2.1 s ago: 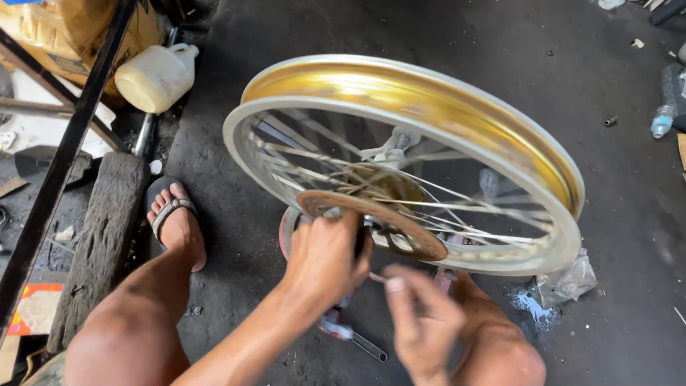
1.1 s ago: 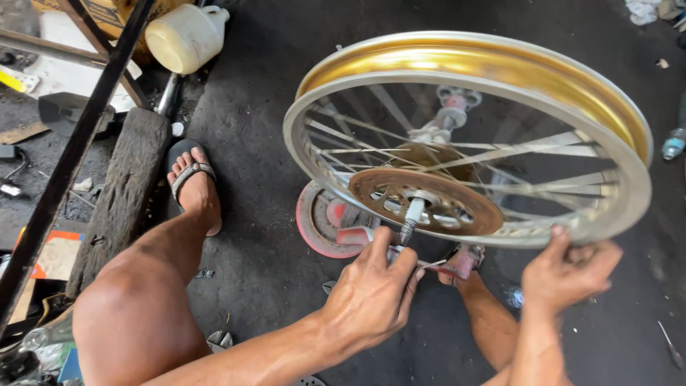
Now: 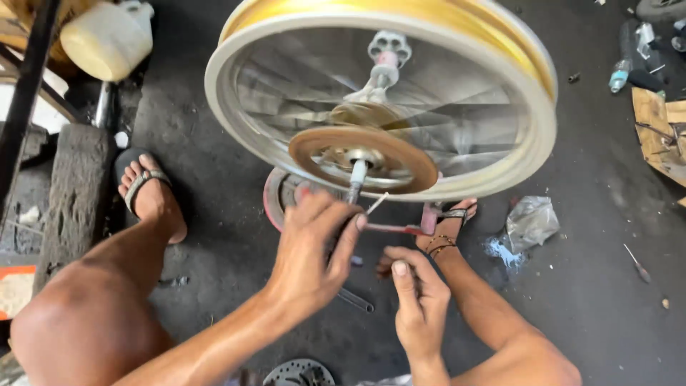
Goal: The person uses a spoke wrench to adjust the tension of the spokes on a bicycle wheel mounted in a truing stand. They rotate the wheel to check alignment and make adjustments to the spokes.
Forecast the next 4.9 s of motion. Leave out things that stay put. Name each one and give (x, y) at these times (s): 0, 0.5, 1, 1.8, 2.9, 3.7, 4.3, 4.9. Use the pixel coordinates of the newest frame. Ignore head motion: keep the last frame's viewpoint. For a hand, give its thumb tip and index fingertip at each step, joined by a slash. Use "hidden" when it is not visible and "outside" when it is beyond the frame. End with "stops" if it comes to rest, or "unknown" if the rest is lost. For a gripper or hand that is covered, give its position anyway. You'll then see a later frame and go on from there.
thin loose metal spoke: (374, 205) (385, 207) (368, 197) (371, 185) stops
left hand: (363, 220)/(363, 221) (368, 188)/(352, 193) (367, 195)/(369, 201) (372, 188)/(369, 195) stops
right hand: (400, 263)/(385, 253) (392, 227)/(380, 230) (370, 212)/(361, 218) (372, 199)/(366, 208) (373, 199)/(365, 205) (373, 199)/(367, 209) stops

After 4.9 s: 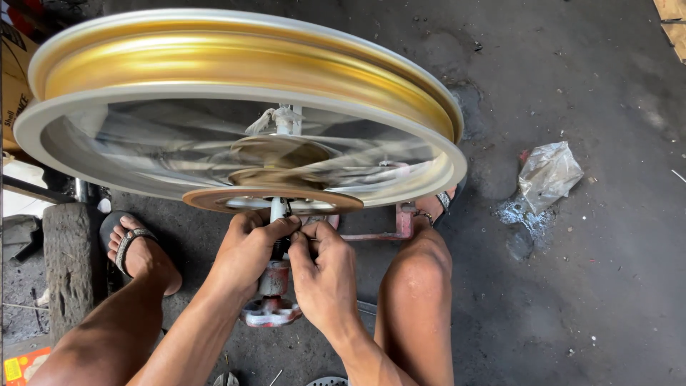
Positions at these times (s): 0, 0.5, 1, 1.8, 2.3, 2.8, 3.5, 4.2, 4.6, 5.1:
thin loose metal spoke: (293, 219) (293, 218) (297, 235) (296, 240) (296, 241) (301, 249) (298, 243) stops
left hand: (298, 219)/(300, 220) (299, 221)/(302, 223) (300, 215)/(303, 228) (303, 217)/(301, 237) (298, 216)/(301, 229) (296, 214)/(293, 234) (296, 214)/(296, 235) (298, 215)/(301, 230) (297, 216)/(301, 229) (297, 216)/(296, 234)
right hand: (298, 239)/(295, 250) (299, 239)/(291, 250) (292, 251)/(282, 254) (281, 261)/(276, 245) (282, 261)/(278, 233) (284, 255)/(283, 232) (281, 259)/(286, 243) (276, 261)/(289, 255) (274, 264)/(288, 256) (274, 263)/(290, 262)

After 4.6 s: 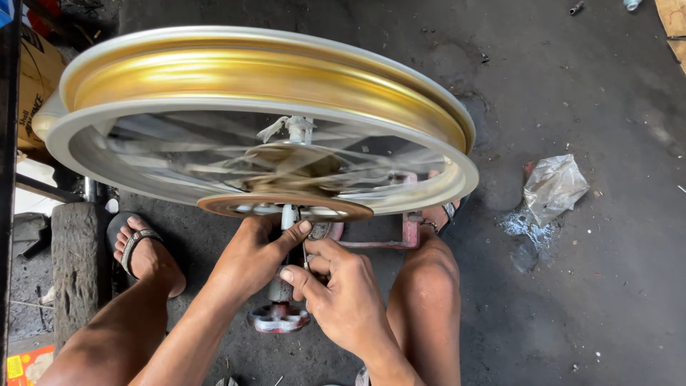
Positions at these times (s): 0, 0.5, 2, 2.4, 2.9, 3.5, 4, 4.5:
thin loose metal spoke: (305, 252) (304, 251) (260, 205) (169, 165) (157, 157) stops
left hand: (308, 223)/(311, 236) (308, 223)/(305, 240) (243, 247)/(238, 226) (159, 187)/(154, 194) (150, 183)/(143, 192) (148, 182)/(141, 196) stops
right hand: (285, 270)/(298, 262) (285, 270)/(300, 268) (296, 310)/(305, 313) (291, 302)/(303, 315) (289, 303)/(298, 318) stops

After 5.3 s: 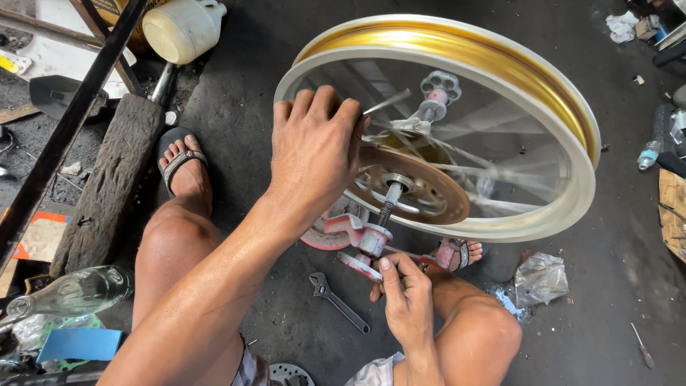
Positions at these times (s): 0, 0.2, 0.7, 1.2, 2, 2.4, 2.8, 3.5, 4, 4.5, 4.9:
thin loose metal spoke: (385, 104) (387, 110) (387, 105) (386, 103) (388, 114) (388, 112) (385, 106) (386, 107) (388, 112) (385, 120) (383, 111)

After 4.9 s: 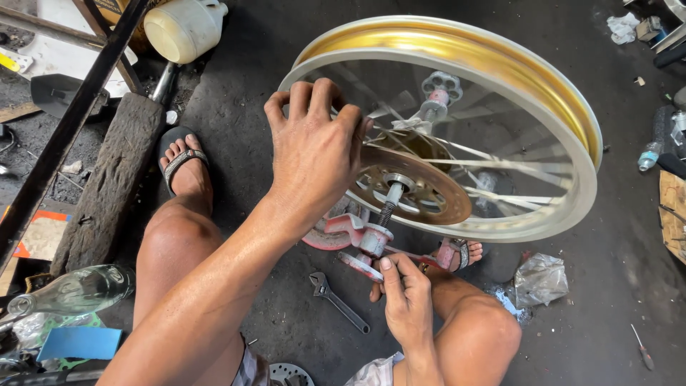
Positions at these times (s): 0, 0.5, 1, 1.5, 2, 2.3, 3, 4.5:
gold-rimmed spoked wheel with brake disc: (433, 134) (433, 132) (432, 133) (432, 133) (436, 131) (431, 132) (417, 131) (446, 127)
thin loose metal spoke: (385, 110) (386, 112) (388, 117) (382, 109) (379, 103) (337, 54) hidden hidden
left hand: (368, 122)/(348, 126) (361, 117)/(346, 122) (367, 122)/(347, 125) (361, 118)/(346, 118) (358, 111)/(341, 111) (320, 74)/(310, 89) (258, 41)/(261, 61) (385, 122)/(377, 119)
right hand: (385, 261)/(379, 280) (385, 260)/(377, 278) (385, 260)/(378, 278) (384, 260)/(379, 274) (586, 185)/(623, 155) (572, 169)/(580, 162) (465, 276)/(506, 266) (361, 272)/(360, 268)

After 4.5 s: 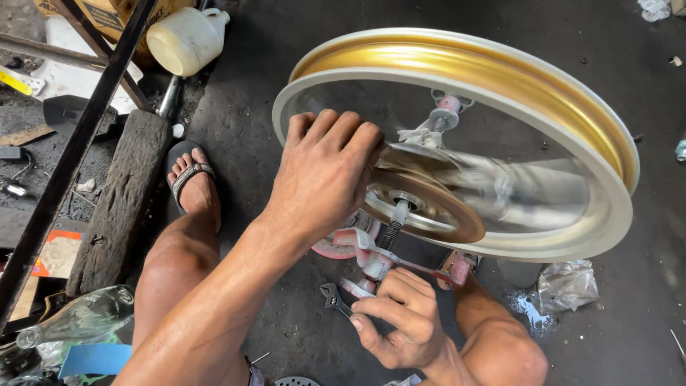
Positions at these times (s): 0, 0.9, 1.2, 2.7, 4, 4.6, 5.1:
left hand: (377, 148)/(368, 145) (377, 139)/(362, 142) (368, 126)/(355, 139) (382, 136)/(364, 143) (357, 126)/(358, 128) (355, 125)/(352, 133) (365, 125)/(357, 126)

